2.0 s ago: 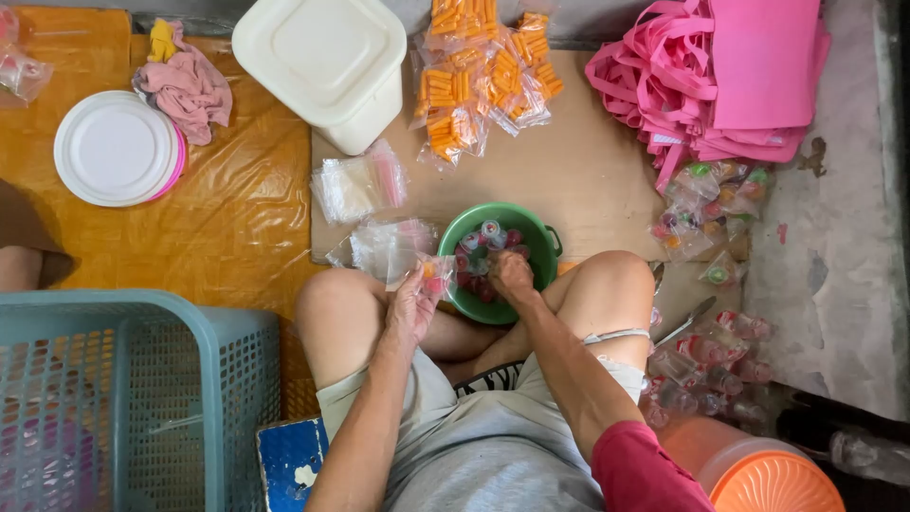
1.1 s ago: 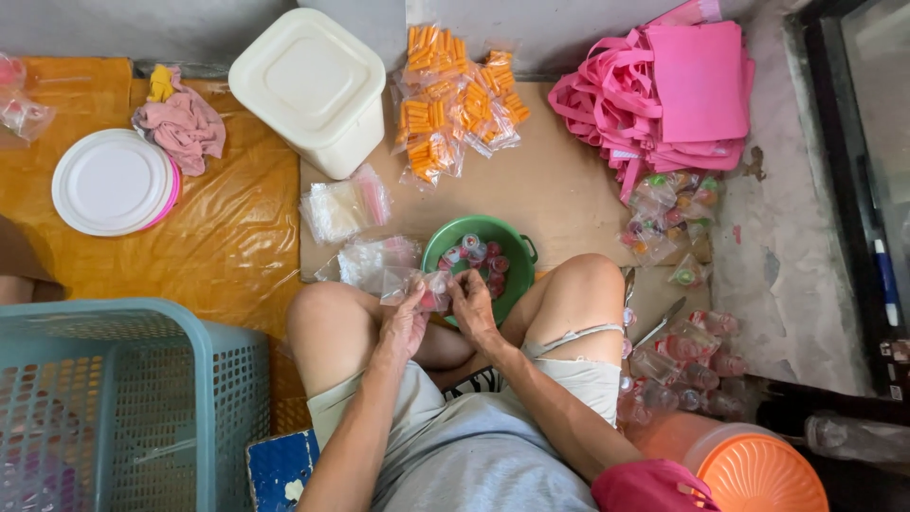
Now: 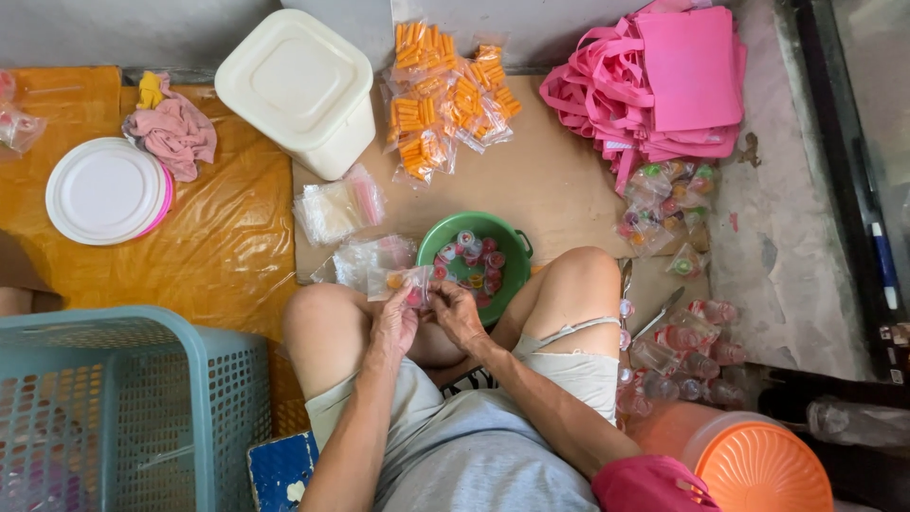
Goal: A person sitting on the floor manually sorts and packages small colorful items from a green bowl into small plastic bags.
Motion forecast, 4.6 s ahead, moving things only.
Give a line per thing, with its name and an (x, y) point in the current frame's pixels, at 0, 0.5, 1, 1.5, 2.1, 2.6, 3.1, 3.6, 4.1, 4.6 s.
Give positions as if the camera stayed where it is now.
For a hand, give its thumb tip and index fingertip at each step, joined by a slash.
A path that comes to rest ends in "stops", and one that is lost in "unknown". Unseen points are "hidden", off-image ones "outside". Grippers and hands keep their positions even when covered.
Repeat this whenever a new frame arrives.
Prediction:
left hand: (415, 280)/(405, 270) (417, 277)/(409, 270) (407, 278)/(405, 275) (403, 276)/(401, 272) (404, 273)/(398, 273) (402, 272)/(399, 272) (399, 269)/(400, 271) (402, 275)/(402, 273) stops
right hand: (426, 297)/(418, 293) (427, 304)/(414, 307) (429, 299)/(419, 306) (432, 296)/(419, 296) (491, 262)/(490, 257) (486, 288)/(488, 281) (460, 294)/(464, 287) (475, 298)/(477, 294) (475, 274)/(476, 266) (489, 281)/(491, 274)

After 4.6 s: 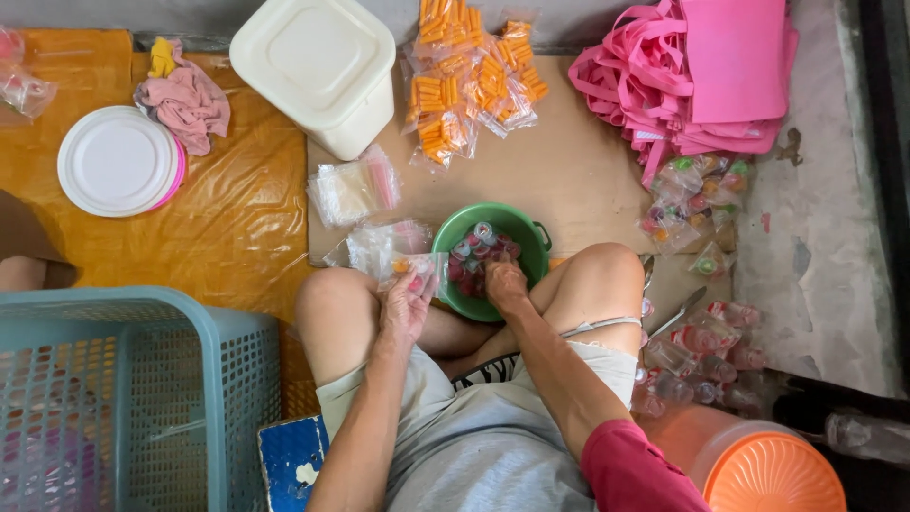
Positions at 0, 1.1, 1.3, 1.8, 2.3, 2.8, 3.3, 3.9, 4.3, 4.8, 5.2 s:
clear zip bag with orange and red jelly cups: (417, 273) (419, 269) (419, 269) (422, 271) (418, 270) (426, 276) (428, 274) (430, 275) (431, 272) (435, 269) (442, 275)
orange jelly cup: (502, 260) (452, 270) (447, 269) (439, 279) (451, 272) (443, 282) (441, 282) hidden hidden hidden hidden
left hand: (417, 266)/(411, 266) (417, 266)/(413, 265) (419, 263)/(416, 261) (419, 263)/(415, 264) (416, 265)/(415, 266) (424, 271)/(424, 269) (429, 272)/(429, 271) (440, 276)/(436, 272) (435, 269)/(432, 269) (418, 263)/(426, 262) (394, 262)/(415, 268)
right hand: (501, 271)/(504, 264) (458, 272)/(457, 276) (455, 274)/(454, 277) (450, 281)/(450, 284) (459, 276)/(457, 281) (447, 282)/(453, 274) (451, 288)/(452, 282) (452, 276)/(442, 284) (448, 279)/(445, 283) (448, 282)/(448, 288) (469, 269)/(468, 273)

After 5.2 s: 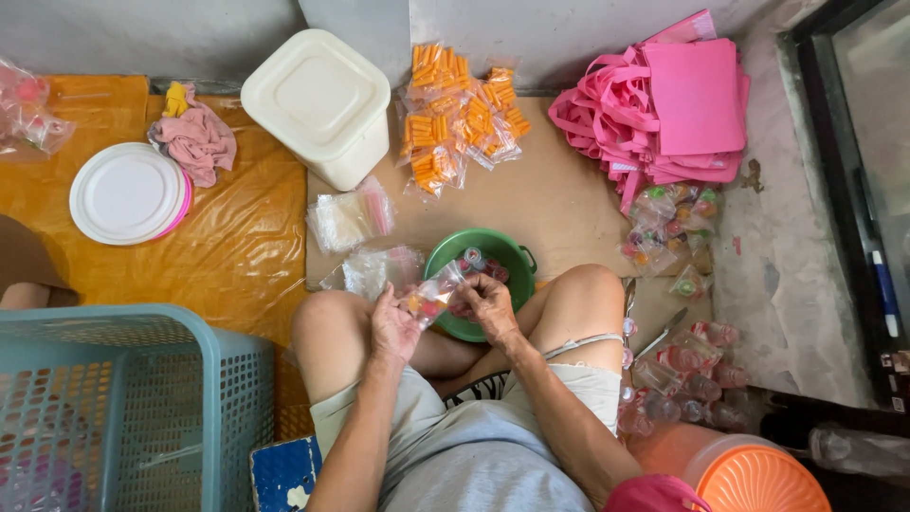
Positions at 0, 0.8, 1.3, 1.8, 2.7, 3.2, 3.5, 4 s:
clear zip bag with orange and red jelly cups: (432, 294) (443, 303) (443, 303) (444, 304) (446, 314) stops
left hand: (387, 282)/(406, 288) (434, 295)/(434, 301) (427, 289)/(432, 296) (432, 291)/(436, 301) (443, 302)/(444, 311) (452, 298)/(445, 302) (442, 299)/(441, 300) (438, 294)/(437, 299)
right hand: (457, 288)/(456, 292) (462, 291)/(466, 280) (458, 290)/(468, 278) (454, 293)/(466, 278) (452, 298)/(463, 285) (458, 294)/(469, 281) (454, 299)/(465, 285) (450, 296)/(454, 295)

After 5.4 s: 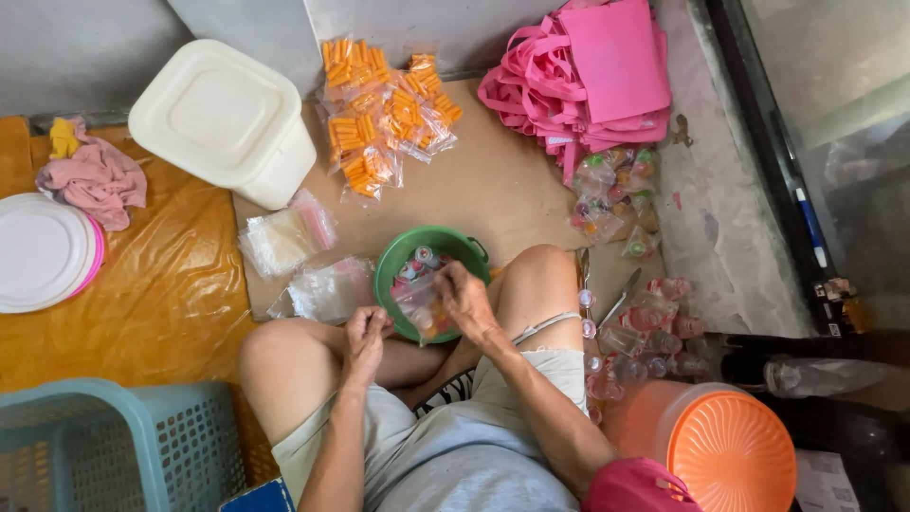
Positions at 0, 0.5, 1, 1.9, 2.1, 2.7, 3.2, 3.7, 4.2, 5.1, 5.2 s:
clear zip bag with orange and red jelly cups: (422, 303) (611, 221) stops
small clear zip bag: hidden hidden hidden hidden hidden (338, 280) (355, 296) (395, 317) (363, 310) (354, 304) (355, 306)
left hand: (380, 309)/(385, 311) (353, 299)/(344, 298) (372, 288)/(349, 289) (348, 294)/(339, 288) (346, 291)/(337, 288) (363, 269)/(334, 290) (330, 281)/(323, 291) (409, 334)/(392, 321) (372, 303)/(366, 313) (366, 305)/(357, 307) (369, 306)/(356, 310)
right hand: (434, 278)/(433, 282) (622, 264)/(628, 273) (547, 285)/(580, 268) (546, 287)/(573, 271) (545, 287)/(571, 271) (547, 288)/(574, 274) (461, 297)/(465, 290) (412, 316)/(417, 322) (415, 304)/(430, 298) (428, 321)/(440, 305) (417, 324)/(433, 313)

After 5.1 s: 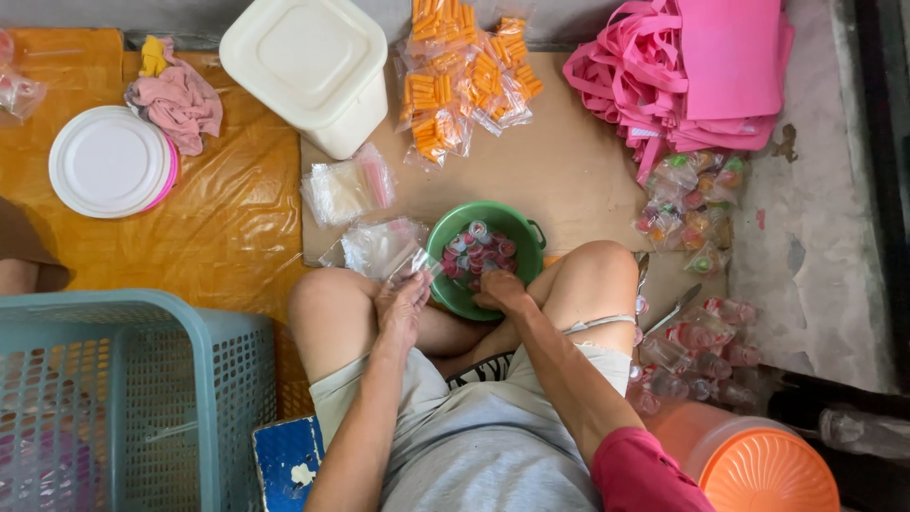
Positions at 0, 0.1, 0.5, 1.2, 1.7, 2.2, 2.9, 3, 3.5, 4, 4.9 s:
red jelly cup: hidden hidden (468, 285) (447, 286) (443, 277) (441, 273) (418, 268) stops
left hand: (425, 271)/(414, 271) (428, 273)/(414, 275) (438, 274)/(416, 276) (451, 276)/(436, 277) (453, 279)/(434, 267) (446, 274)/(430, 259) (434, 271)/(423, 263) stops
right hand: (474, 298)/(489, 284) (466, 299)/(482, 291) (463, 291)/(468, 278) (452, 292)/(452, 273) (455, 284)/(457, 279) (454, 285)/(452, 276) (475, 255)/(472, 244) (492, 254)/(492, 247) (474, 291)/(482, 282) (467, 268)/(468, 267) (459, 282)/(466, 264)

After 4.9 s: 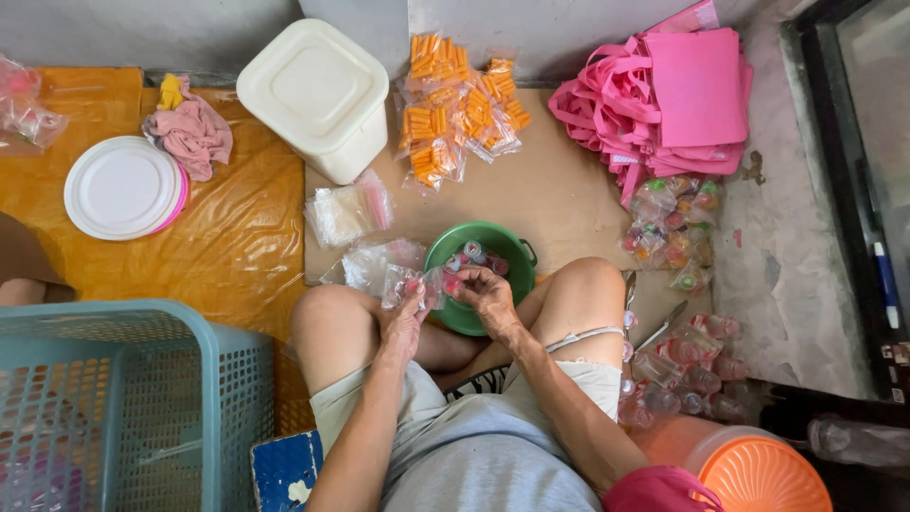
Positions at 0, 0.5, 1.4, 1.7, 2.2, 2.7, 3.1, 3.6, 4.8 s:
red jelly cup: (452, 286) (439, 297) (425, 298) (424, 293) (422, 296) (423, 297) hidden hidden hidden
right hand: (450, 294)/(457, 278) (437, 300)/(437, 286) (489, 295)/(486, 293) (481, 297)/(489, 298) (466, 307)/(476, 305) (453, 300)/(460, 286) (446, 297)/(447, 287) (454, 280)/(449, 277) (459, 292)/(469, 266)

